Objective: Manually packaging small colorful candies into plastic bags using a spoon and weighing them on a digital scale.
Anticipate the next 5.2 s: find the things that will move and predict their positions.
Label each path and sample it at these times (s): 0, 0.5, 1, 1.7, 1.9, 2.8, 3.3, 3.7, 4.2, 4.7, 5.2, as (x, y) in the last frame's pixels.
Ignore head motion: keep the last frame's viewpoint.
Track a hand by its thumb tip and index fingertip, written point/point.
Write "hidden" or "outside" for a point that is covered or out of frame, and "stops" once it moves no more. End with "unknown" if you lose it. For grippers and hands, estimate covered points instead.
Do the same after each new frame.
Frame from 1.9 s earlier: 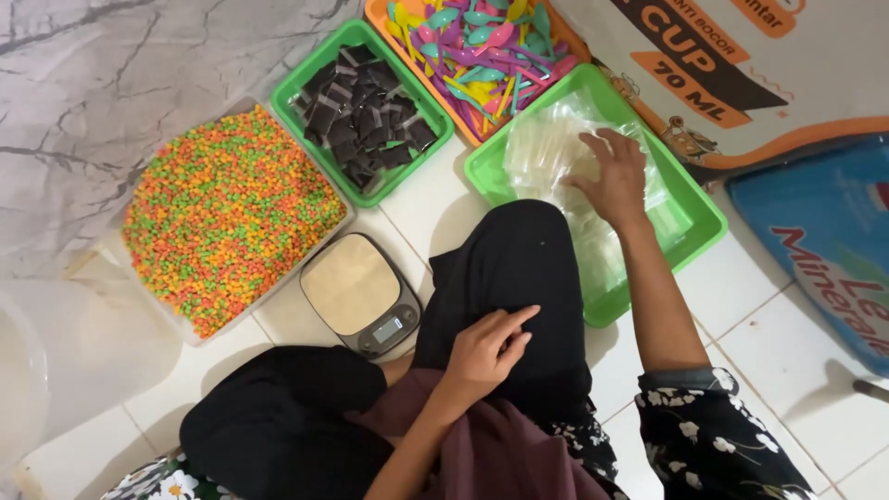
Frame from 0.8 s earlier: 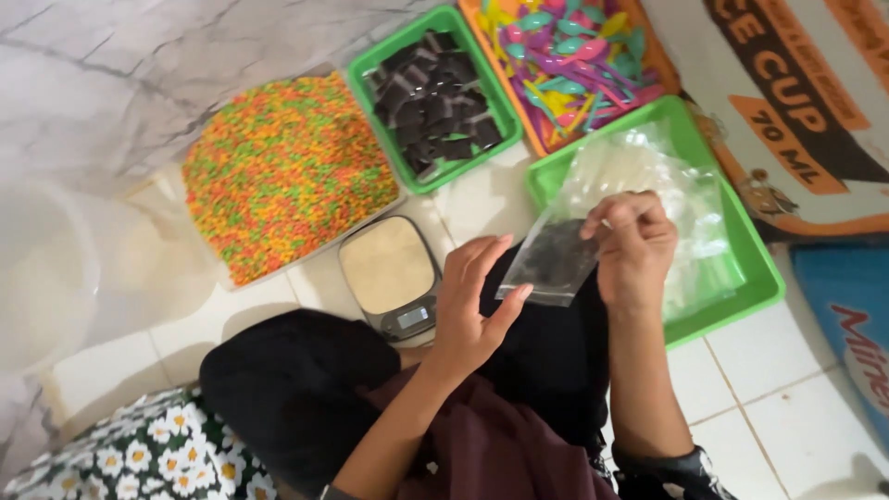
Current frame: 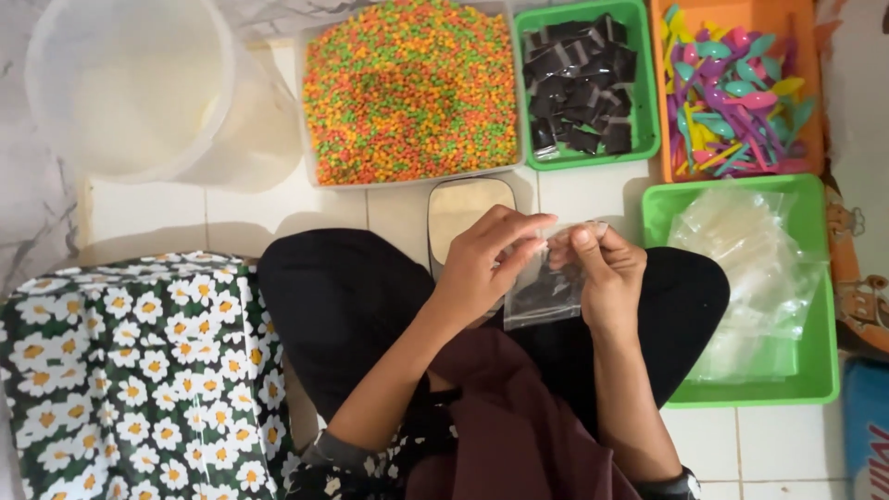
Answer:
clear plastic zip bag: (547, 281) (477, 219) (495, 256) (498, 256) (505, 257) (506, 253) (490, 261) (477, 269) (490, 276) (479, 259) (467, 262)
left hand: (542, 243)/(556, 219) (420, 189)/(411, 164) (518, 280)/(498, 236) (512, 277)/(500, 257) (514, 270)/(504, 261) (511, 272)/(500, 277) (489, 252)/(472, 262) (475, 255)/(458, 258) (512, 314)/(512, 221) (510, 290)/(507, 201) (498, 297)/(496, 211)
right hand: (580, 228)/(565, 241) (528, 269)/(525, 259) (507, 255)/(514, 261) (512, 244)/(513, 249) (524, 240)/(519, 247) (513, 254)/(521, 228) (507, 255)/(485, 248) (492, 274)/(504, 273) (501, 274)/(488, 259) (489, 260)/(490, 258) (469, 262)/(465, 264)

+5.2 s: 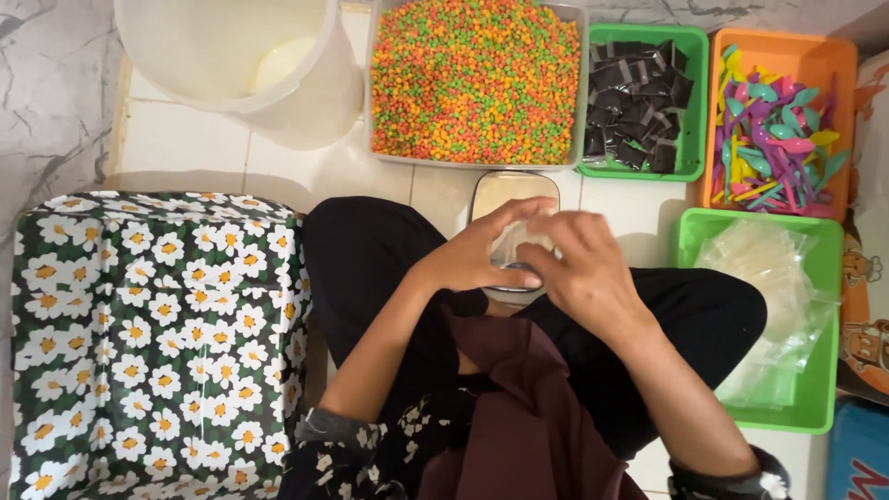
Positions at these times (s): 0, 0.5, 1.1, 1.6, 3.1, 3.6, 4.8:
clear plastic zip bag: (517, 247) (505, 272) (520, 272) (595, 210) (683, 188) (549, 259) (372, 157)
small yellow plastic spoon: hidden hidden hidden hidden (691, 188) hidden (385, 156)
left hand: (540, 286)/(550, 202) (516, 320)/(554, 239) (537, 305)/(551, 230) (623, 244)/(623, 185) (703, 235)/(730, 156) (579, 292)/(579, 254) (384, 158)/(334, 124)
right hand: (523, 246)/(517, 248) (506, 293)/(506, 303) (526, 277)/(521, 292) (713, 185)/(716, 163) (719, 181)/(750, 183) (549, 253)/(559, 255) (543, 143)/(567, 123)

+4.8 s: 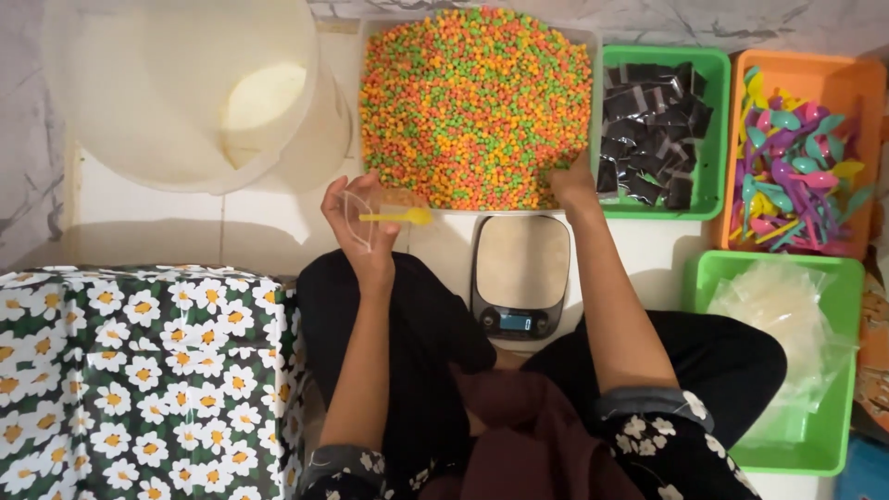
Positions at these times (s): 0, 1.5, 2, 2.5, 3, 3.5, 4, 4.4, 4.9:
clear plastic zip bag: (385, 218) (392, 213) (393, 210) (433, 171) (445, 151) (439, 148) (442, 154) (447, 144) (467, 127)
small yellow plastic spoon: (399, 217) (404, 212) (404, 210) (406, 195) (408, 182) (410, 170) hidden hidden hidden
metal spoon: hidden hidden (541, 106) (578, 134) (559, 119) (510, 123) (592, 150) (574, 129) (500, 132)
left hand: (400, 222)/(341, 180) (417, 218)/(354, 174) (423, 218)/(362, 172) (481, 185)/(429, 122) (483, 167)/(454, 110) (508, 157)/(466, 86) (482, 163)/(453, 118) (492, 155)/(458, 101) (515, 135)/(483, 70)
right hand: (549, 171)/(573, 149) (507, 158)/(503, 163) (563, 80)/(557, 70) (622, 139)/(624, 116) (603, 112)/(605, 95) (530, 114)/(528, 81) (623, 138)/(647, 109) (631, 124)/(649, 108) (501, 136)/(497, 118)

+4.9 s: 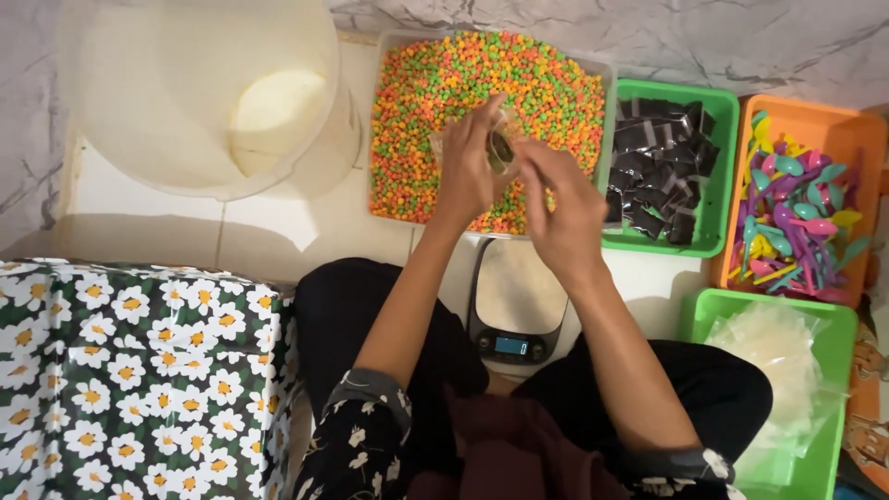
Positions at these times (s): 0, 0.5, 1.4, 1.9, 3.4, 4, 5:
clear plastic zip bag: (483, 147) (449, 131) (493, 140) (467, 127) (485, 161) (519, 258) (543, 301)
small yellow plastic spoon: hidden (472, 154) hidden hidden (495, 172) (516, 242) (525, 299)
metal spoon: (522, 157) (625, 160) (592, 138) (634, 145) (579, 172) hidden (588, 201)
left hand: (530, 159)/(504, 92) (434, 118)/(431, 59) (509, 156)/(497, 80) (500, 138)/(471, 69) (492, 154)/(500, 83) (494, 258)/(562, 160) (374, 259)/(364, 246)
right hand: (523, 161)/(521, 143) (658, 170)/(667, 152) (656, 138)/(672, 117) (684, 165)/(700, 148) (608, 180)/(610, 168) (543, 258)/(554, 214) (582, 296)/(588, 295)

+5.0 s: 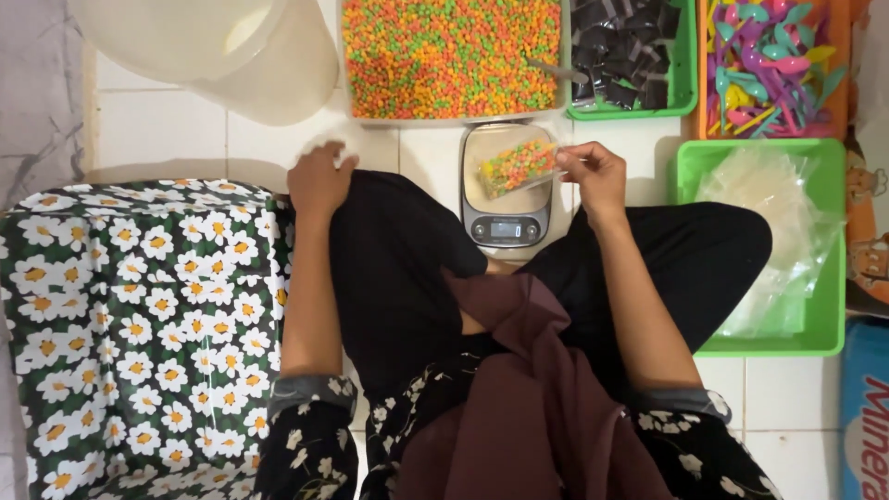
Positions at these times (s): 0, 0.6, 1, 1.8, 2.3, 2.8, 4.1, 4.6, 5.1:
clear plastic zip bag: (518, 167) (510, 172) (509, 171) (506, 166) (514, 192) (524, 174) (612, 115) (601, 130) (583, 166)
small yellow plastic spoon: (500, 168) (492, 170) (489, 169) (486, 166) (499, 166) (518, 167) (605, 111) (593, 122) (574, 159)
small dark sauce sachet: hidden hidden hidden hidden hidden hidden hidden (691, 69) (626, 136)
left hand: (352, 158)/(342, 149) (359, 157)/(335, 174) (356, 154)/(335, 173) (351, 154)/(333, 169) (514, 240)/(539, 181) (549, 195)/(552, 150) (631, 131)/(633, 102) (614, 151)/(624, 119) (578, 194)/(604, 154)
right hand: (557, 155)/(563, 154) (543, 172)/(558, 160) (598, 151)/(603, 145) (543, 155)/(551, 152) (533, 206)/(536, 204) (647, 63)/(656, 45) (665, 65)/(672, 58) (709, 60)/(722, 53) (649, 146)/(654, 138)

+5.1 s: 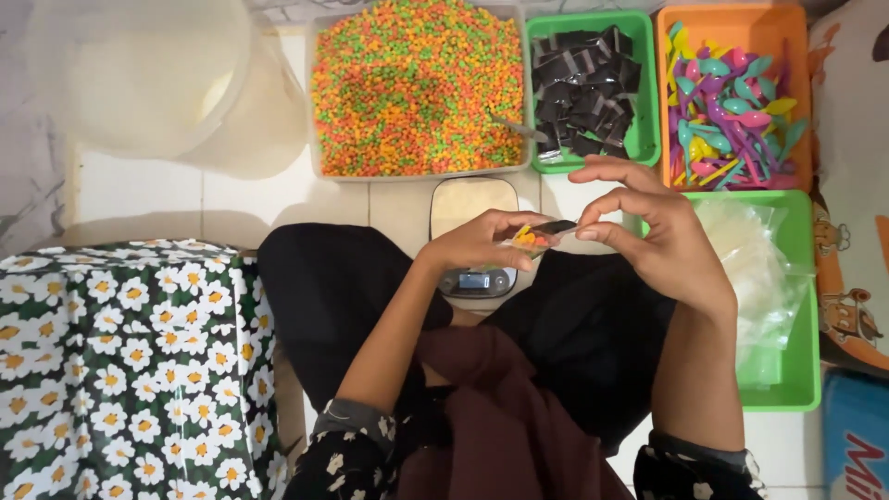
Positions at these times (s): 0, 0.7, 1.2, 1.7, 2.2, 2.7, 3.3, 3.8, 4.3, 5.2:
clear plastic zip bag: (531, 242) (519, 261) (511, 265) (509, 278) (523, 256) (524, 259) (514, 253) (507, 251) (495, 246) (493, 265)
small dark sauce sachet: (554, 226) (531, 261) hidden hidden hidden hidden hidden hidden (495, 239) (496, 250)
left hand: (526, 269)/(552, 228) (520, 279)/(545, 250) (514, 262)/(528, 265) (526, 241)/(506, 269) (540, 244)/(545, 224) (525, 243)/(528, 228) (520, 245)/(523, 240) (506, 240)/(509, 224) (489, 231)/(488, 218) (488, 236)/(488, 223)
right hand: (576, 237)/(579, 229) (535, 256)/(540, 254) (558, 253)/(542, 272) (539, 286)/(523, 263) (544, 244)/(548, 229) (534, 243)/(558, 203) (526, 242)/(562, 222) (520, 234)/(555, 207) (500, 229)/(530, 203) (505, 234)/(539, 203)

